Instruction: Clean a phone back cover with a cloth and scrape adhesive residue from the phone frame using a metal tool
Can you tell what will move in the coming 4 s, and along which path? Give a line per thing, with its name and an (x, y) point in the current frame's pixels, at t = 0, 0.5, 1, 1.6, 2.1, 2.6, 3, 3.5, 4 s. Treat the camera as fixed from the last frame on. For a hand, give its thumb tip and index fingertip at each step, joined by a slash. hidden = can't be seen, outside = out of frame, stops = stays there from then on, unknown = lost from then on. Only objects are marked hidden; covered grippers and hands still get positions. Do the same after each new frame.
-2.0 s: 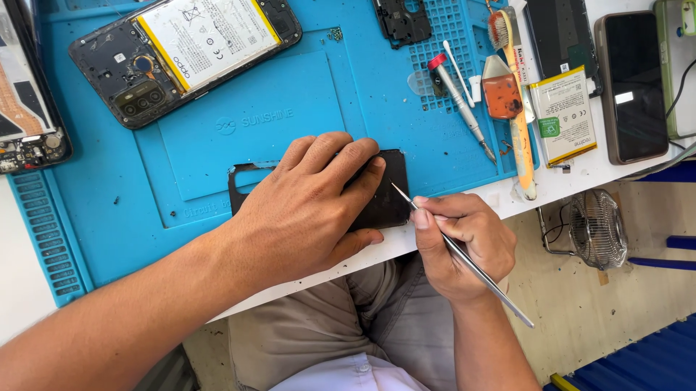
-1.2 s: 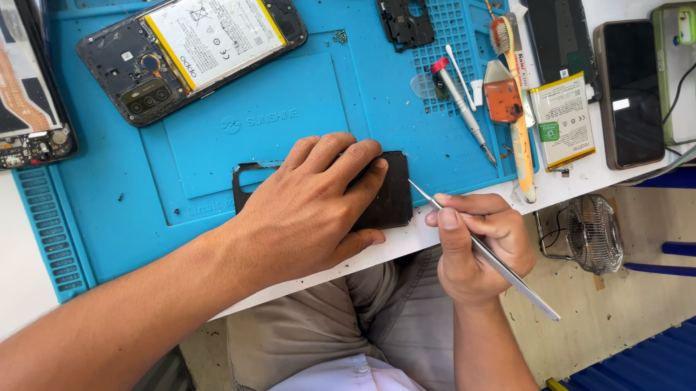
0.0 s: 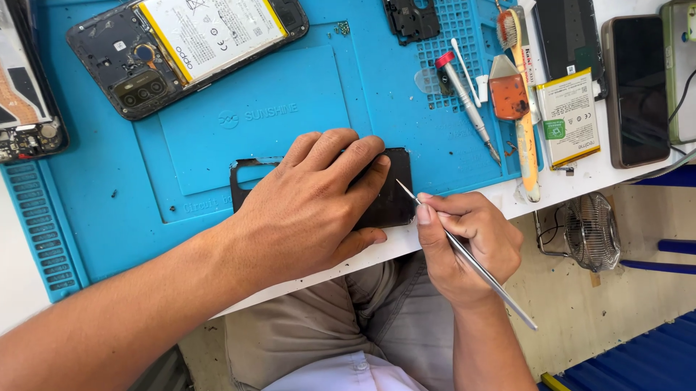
metal tweezers: (467, 254) (470, 253) (471, 250) (456, 246) (463, 249) (474, 244) (482, 251) (517, 231) (497, 252)
black phone back cover: (322, 193) (323, 193) (321, 193) (322, 194) (322, 192) (329, 195) (335, 195) (338, 199) (321, 190)
left hand: (388, 241)/(381, 161) (389, 241)/(381, 161) (387, 243)/(380, 161) (389, 243)/(381, 163) (387, 240)/(381, 163) (398, 237)/(389, 163) (394, 188)/(390, 202) (419, 266)/(392, 254) (388, 230)/(382, 162)
right hand: (425, 207)/(440, 229) (429, 209)/(444, 227) (432, 207)/(447, 224) (419, 204)/(435, 221) (422, 208)/(439, 223) (433, 211)/(450, 221) (429, 227)/(441, 231) (488, 205)/(494, 218) (453, 223)/(474, 214)

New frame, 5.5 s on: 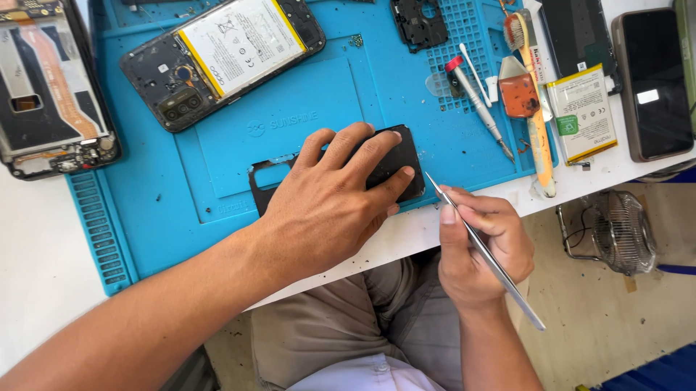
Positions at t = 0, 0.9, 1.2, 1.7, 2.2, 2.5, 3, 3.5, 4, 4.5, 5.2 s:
metal tweezers: (485, 252) (464, 248) (477, 249) (471, 253) (474, 239) (482, 248) (460, 243) (475, 250) (499, 255) (488, 256) (465, 253)
left hand: (389, 204)/(408, 171) (389, 204)/(407, 171) (390, 204)/(405, 176) (389, 201)/(405, 174) (388, 206)/(409, 176) (386, 204)/(406, 176) (387, 203)/(406, 176) (396, 197)/(402, 160) (392, 194)/(388, 200) (412, 243)/(378, 148) (383, 209)/(355, 145)
right hand: (447, 208)/(458, 217) (432, 202)/(444, 213) (443, 205)/(454, 213) (438, 206)/(449, 221) (438, 199)/(450, 204) (450, 206)/(460, 215) (431, 199)/(440, 209) (437, 216)/(448, 218) (462, 233)/(468, 227) (446, 223)/(453, 223) (411, 214)/(423, 227)

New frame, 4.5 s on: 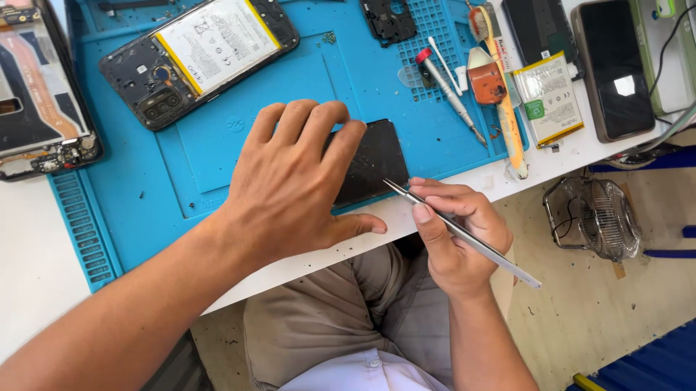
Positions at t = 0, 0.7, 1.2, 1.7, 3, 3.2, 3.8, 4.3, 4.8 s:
metal tweezers: (462, 232) (440, 231) (430, 231) (437, 232) (437, 227) (425, 228) (431, 231) (434, 225) (435, 231)
black phone back cover: (321, 175) (308, 168) (309, 164) (310, 167) stops
left hand: (390, 226)/(350, 135) (361, 195)/(330, 135) (362, 194)/(333, 131) (363, 196)/(332, 135) stops
right hand: (421, 204)/(428, 204) (388, 198)/(400, 209) (385, 197)/(397, 207) (395, 200)/(408, 208) (391, 198)/(404, 207) (384, 196)/(395, 203) (386, 200)/(399, 208) (390, 196)/(401, 200) (393, 198)/(404, 206)

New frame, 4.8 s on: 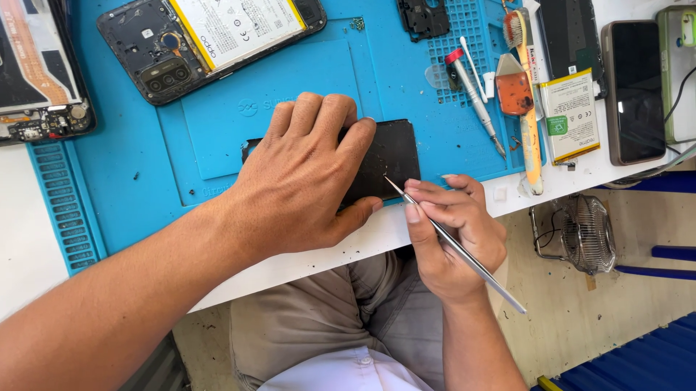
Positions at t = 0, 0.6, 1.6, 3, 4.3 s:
metal tweezers: (455, 244) (448, 237) (528, 249) (458, 245) (457, 245)
black phone back cover: (332, 168) (332, 169) (352, 162) (333, 167) (338, 166)
left hand: (379, 205)/(359, 135) (377, 205)/(362, 133) (422, 241)/(387, 229) (373, 204)/(363, 124) (376, 200)/(363, 128)
right hand: (412, 205)/(424, 215) (406, 204)/(419, 208) (499, 211)/(480, 219) (415, 215)/(430, 221) (417, 213)/(431, 223)

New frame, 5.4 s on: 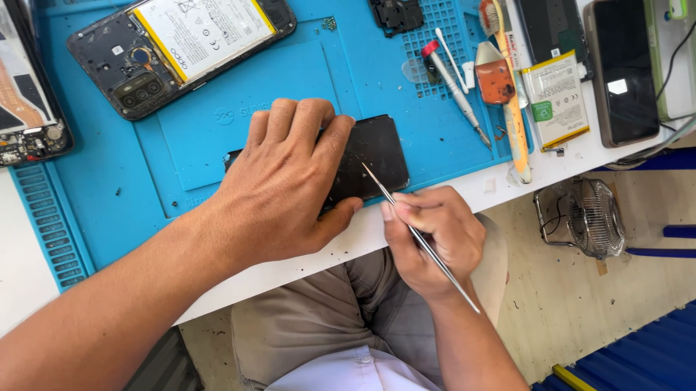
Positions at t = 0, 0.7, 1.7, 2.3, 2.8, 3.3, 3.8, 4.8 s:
metal tweezers: (421, 238) (422, 241) (446, 237) (453, 222) (457, 227) (454, 227) (477, 226) (450, 227)
left hand: (358, 205)/(342, 127) (358, 203)/(342, 125) (354, 163)/(352, 183) (365, 190)/(356, 206) (365, 184)/(362, 172) (361, 180)/(356, 172) (349, 157)/(348, 181) (365, 210)/(343, 113)
right hand: (388, 206)/(400, 214) (387, 209)/(401, 218) (408, 217)/(422, 217) (415, 192)/(426, 196) (417, 205)/(429, 206) (411, 203)/(422, 204) (446, 208)/(457, 207) (405, 198)/(417, 203)

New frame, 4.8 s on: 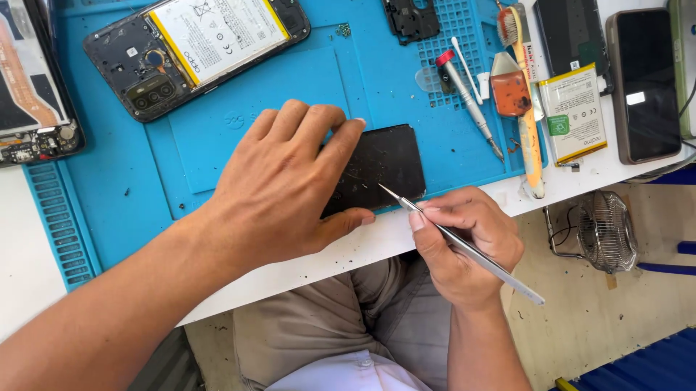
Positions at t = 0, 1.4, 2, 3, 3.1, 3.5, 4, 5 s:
metal tweezers: (461, 243) (435, 259) (437, 256) (446, 257) (444, 256) (433, 250) (447, 255) (449, 254)
left hand: (374, 221)/(357, 124) (373, 218)/(356, 138) stops
right hand: (415, 212)/(428, 217) (398, 216)/(411, 229) (401, 218)/(414, 230) (408, 219)/(422, 231) (406, 219)/(420, 230) (398, 215)/(409, 224) (409, 219)/(422, 229) (409, 220)/(425, 230)

